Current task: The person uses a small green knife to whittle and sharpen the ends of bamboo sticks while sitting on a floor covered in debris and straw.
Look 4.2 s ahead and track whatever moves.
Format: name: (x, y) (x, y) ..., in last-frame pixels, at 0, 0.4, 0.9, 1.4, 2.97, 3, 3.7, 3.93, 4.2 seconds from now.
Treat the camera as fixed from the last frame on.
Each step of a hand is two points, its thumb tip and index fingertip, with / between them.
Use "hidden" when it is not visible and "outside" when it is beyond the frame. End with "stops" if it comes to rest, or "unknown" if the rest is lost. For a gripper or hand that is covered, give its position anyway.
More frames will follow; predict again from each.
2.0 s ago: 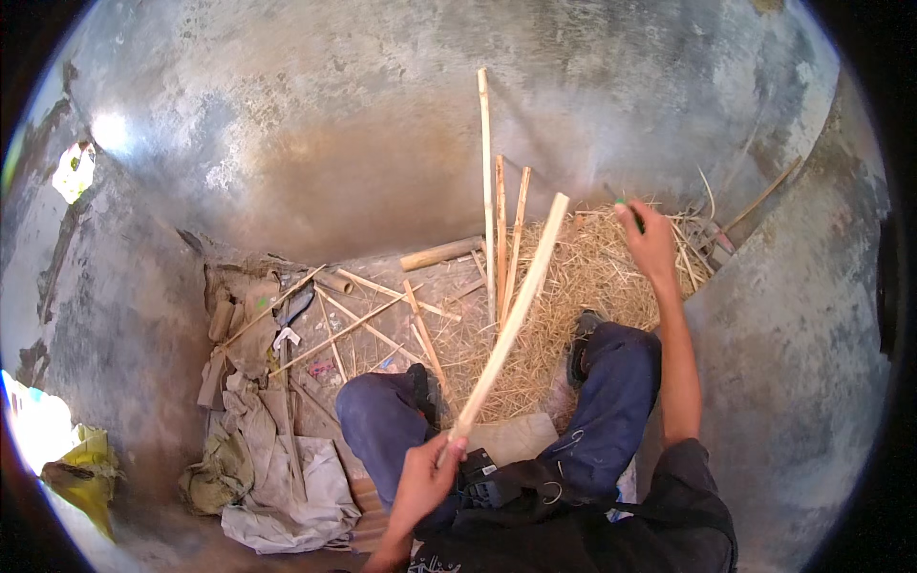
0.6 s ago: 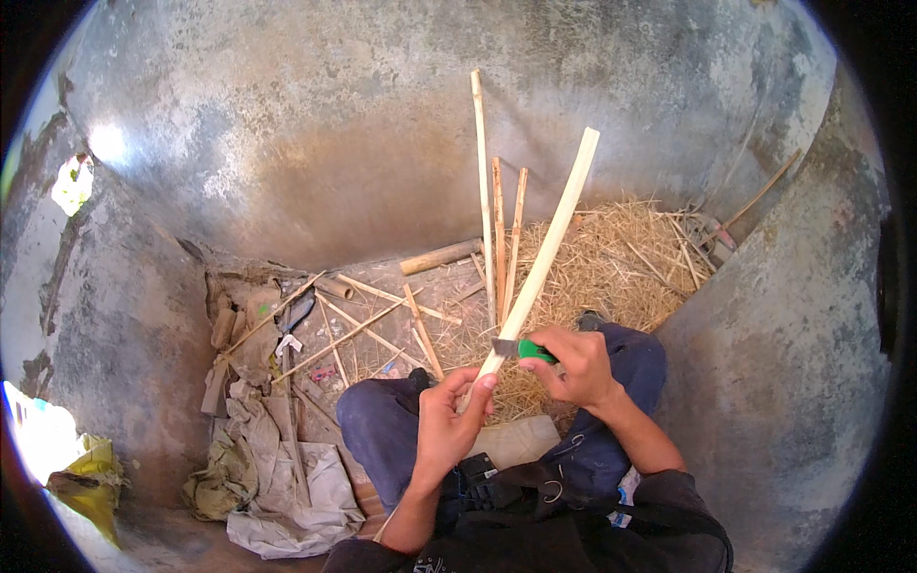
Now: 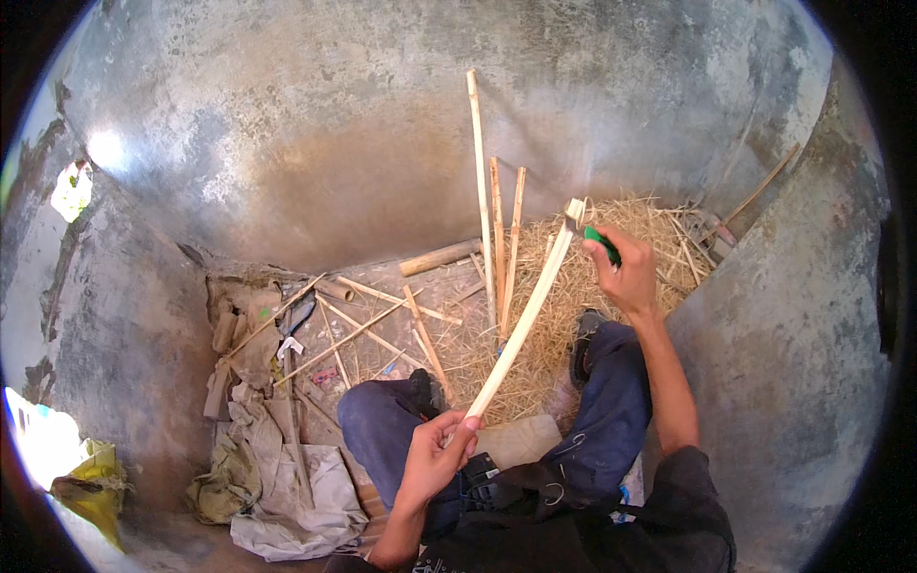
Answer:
long flat bamboo strip: (502, 367) (464, 361) (506, 331) (502, 353) (514, 332) (514, 332) (483, 359) (494, 338) (509, 337)
small green utility knife: (593, 236) (602, 247) (512, 363) (553, 295) (516, 366) (516, 365) (608, 268) (543, 339) (516, 366)
left hand: (475, 420)/(483, 426) (444, 417)/(450, 422) (484, 391)/(482, 388) (473, 415)/(475, 417) (479, 388)/(493, 405) (479, 388)/(492, 407) (454, 422)/(463, 444) (465, 400)/(469, 428) (482, 398)/(476, 420)
right hand: (585, 241)/(592, 233) (597, 252)/(600, 247) (506, 376)/(515, 357) (544, 308)/(552, 292) (509, 376)/(520, 359) (510, 376)/(520, 358) (601, 270)/(602, 269) (534, 347)/(542, 335) (508, 376)/(518, 358)

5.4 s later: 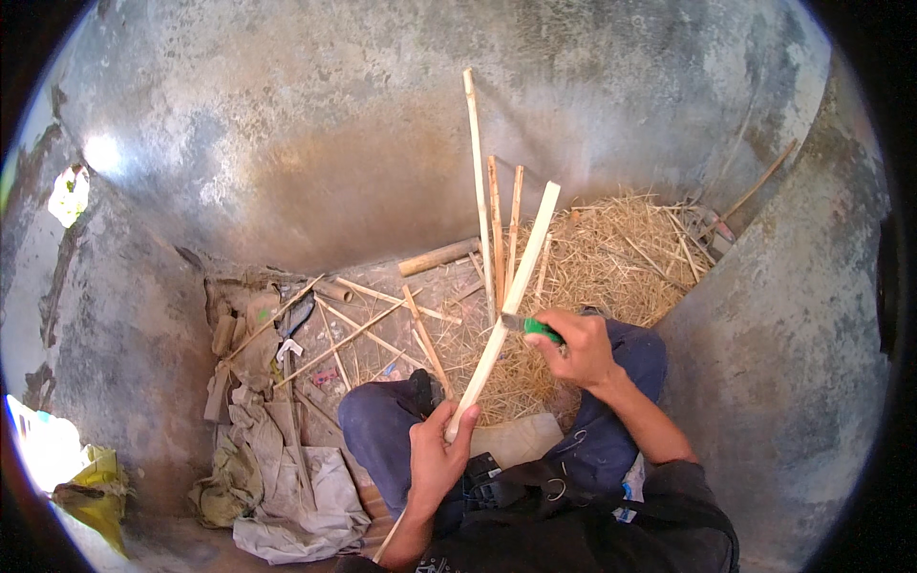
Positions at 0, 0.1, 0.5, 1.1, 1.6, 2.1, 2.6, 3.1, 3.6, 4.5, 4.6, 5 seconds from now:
long flat bamboo strip: (490, 354) (498, 348) (503, 339) (489, 394) (458, 345) (492, 349) (556, 337) (543, 310) (541, 301) (540, 315) (542, 324) (516, 337)
small green utility knife: (534, 327) (527, 341) (514, 359) (607, 199) (576, 271) (612, 272) (636, 277) (528, 380) (531, 374) (528, 374) (541, 360) (593, 313)
left hand: (473, 407)/(466, 418) (478, 403)/(473, 413) (488, 394)/(481, 404) (468, 444)/(462, 456) (446, 407)/(446, 408) (474, 400)/(471, 399) (495, 415)/(496, 412) (496, 407)/(496, 415) (496, 405)/(505, 418) (489, 402)/(501, 421) (489, 412)/(501, 432) (475, 427)/(476, 440)
right hand: (527, 337)/(535, 322) (521, 354)/(530, 337) (510, 371)/(519, 352) (596, 208)/(601, 209) (571, 286)/(580, 265) (583, 278)/(584, 270) (601, 282)/(588, 277) (519, 396)/(532, 373) (526, 378)/(543, 360) (518, 389)/(529, 372) (537, 367)/(547, 349) (586, 323)/(593, 308)

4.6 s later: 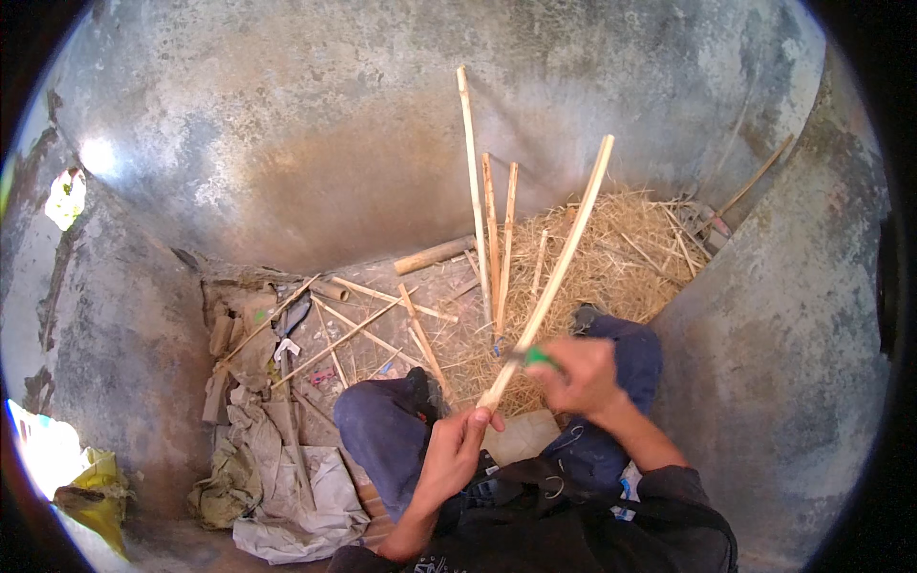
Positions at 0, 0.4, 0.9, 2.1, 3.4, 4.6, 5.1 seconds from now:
long flat bamboo strip: (534, 321) (509, 334) (536, 309) (525, 329) (521, 371) (506, 357) (498, 359)
small green utility knife: (534, 357) (586, 310) (522, 382) (565, 318) (619, 241) (611, 266) (638, 266)
left hand: (483, 410)/(495, 430) (469, 425)/(471, 439) (496, 409)/(490, 414) (485, 412)/(475, 425) (483, 436)/(472, 447) (493, 399)/(494, 400) (481, 405)/(484, 407)
right hand: (530, 365)/(540, 346) (578, 320)/(585, 304) (510, 397)/(524, 378) (527, 335)/(524, 320) (612, 246)/(616, 243) (608, 268)/(590, 258) (611, 262)/(604, 260)

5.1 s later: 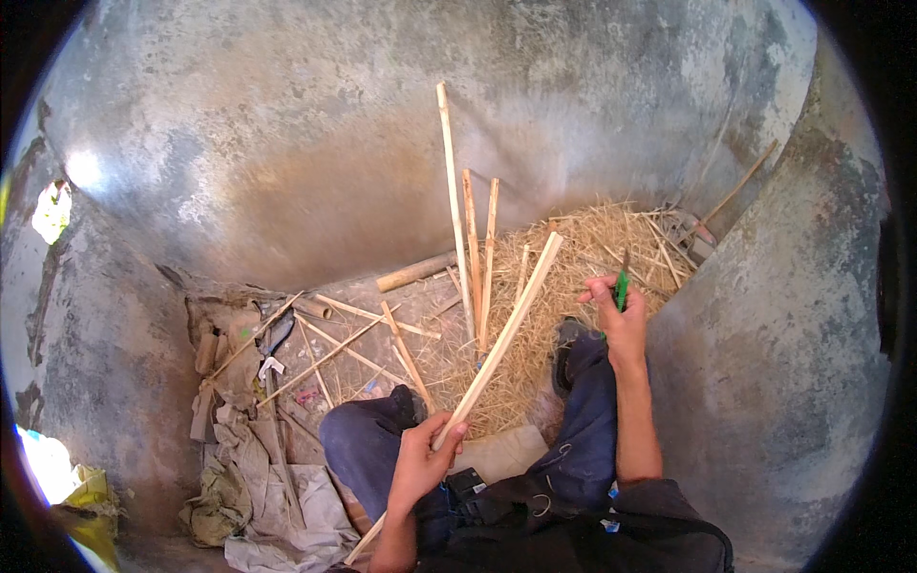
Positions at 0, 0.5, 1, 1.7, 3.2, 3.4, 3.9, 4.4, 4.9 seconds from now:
long flat bamboo strip: (481, 380) (393, 361) (448, 353) (463, 363) (482, 371) (489, 393) (487, 358) (485, 375) (478, 380)
small green utility knife: (622, 284) (605, 289) (513, 378) (537, 358) (551, 293) (585, 267) (493, 389) (535, 318) (506, 366)
left hand: (465, 426)/(468, 427) (390, 416)/(401, 426) (432, 409)/(441, 417) (448, 409)/(454, 415) (463, 423)/(460, 437) (467, 443)/(466, 453) (474, 412)/(472, 418) (466, 427)/(465, 442) (456, 426)/(460, 446)
right hand: (594, 281)/(588, 279) (594, 300)/(594, 285) (507, 393)/(514, 364) (537, 365)/(534, 336) (544, 299)/(552, 296) (579, 275)/(580, 277) (483, 404)/(494, 384) (529, 330)/(541, 315) (499, 377)/(506, 360)

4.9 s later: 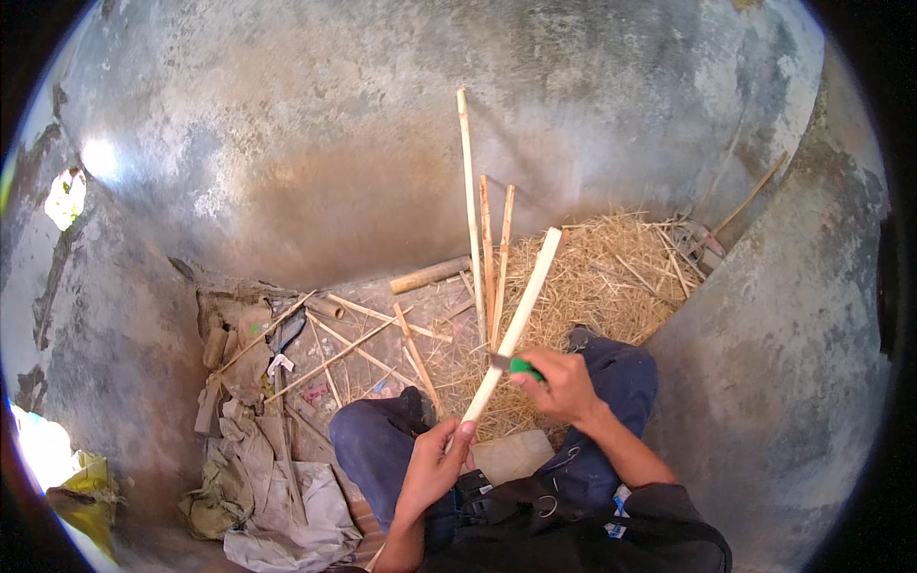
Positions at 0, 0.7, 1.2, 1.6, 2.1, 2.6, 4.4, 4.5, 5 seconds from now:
long flat bamboo strip: (491, 380) (504, 395) (494, 378) (499, 371) (489, 418) (488, 413) (504, 406) (488, 390) (506, 372)
small green utility knife: (520, 367) (570, 302) (530, 365) (513, 381) (598, 260) (568, 320) (620, 270) (593, 301) (522, 379)
left hand: (469, 424)/(471, 444) (483, 437)/(484, 450) (477, 424)/(470, 434) (482, 419)/(475, 429) (462, 468)/(459, 489) (460, 447)/(470, 468) (484, 446)/(489, 439) (475, 432)/(481, 426) (492, 417)/(490, 407)
right hand: (512, 377)/(520, 361) (565, 309)/(570, 304) (521, 375)/(531, 360) (507, 390)/(517, 373) (587, 263)/(593, 266) (546, 329)/(540, 316) (615, 278)/(612, 284) (591, 307)/(588, 308) (513, 389)/(523, 374)

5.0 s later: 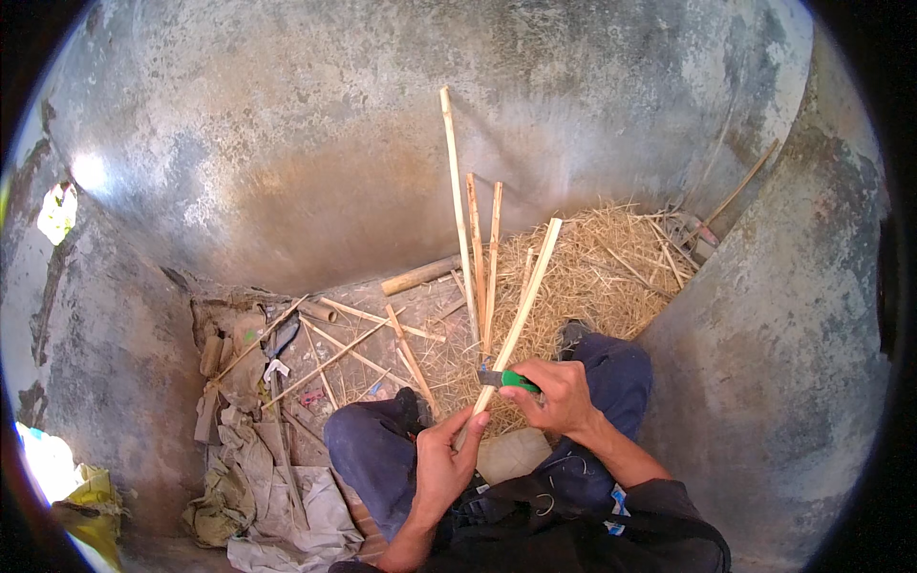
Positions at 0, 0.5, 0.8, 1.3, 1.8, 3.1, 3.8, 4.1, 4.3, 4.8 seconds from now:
long flat bamboo strip: (496, 372) (499, 424) (457, 401) (470, 375) (464, 367) (487, 381) (478, 382) (479, 379) (480, 399) (469, 409)
small green utility knife: (512, 380) (604, 258) (575, 301) (575, 352) (550, 356) (528, 344) (506, 374) (505, 371) (548, 307) (586, 294)
left hand: (483, 418)/(481, 408) (474, 459)/(473, 456) (451, 434)/(446, 435) (460, 415)/(454, 410) (455, 411)/(448, 407) (473, 430)/(467, 422) (472, 422)/(461, 419) (476, 421)/(465, 418) (471, 440)/(462, 439) (462, 442)/(452, 442)
right hand: (503, 390)/(513, 374) (598, 263)/(602, 265) (571, 307)/(578, 304) (561, 361)/(570, 354) (555, 363)/(556, 357) (526, 346)/(535, 330) (499, 386)/(508, 368) (497, 385)/(506, 367) (541, 319)/(549, 310) (571, 296)/(567, 289)

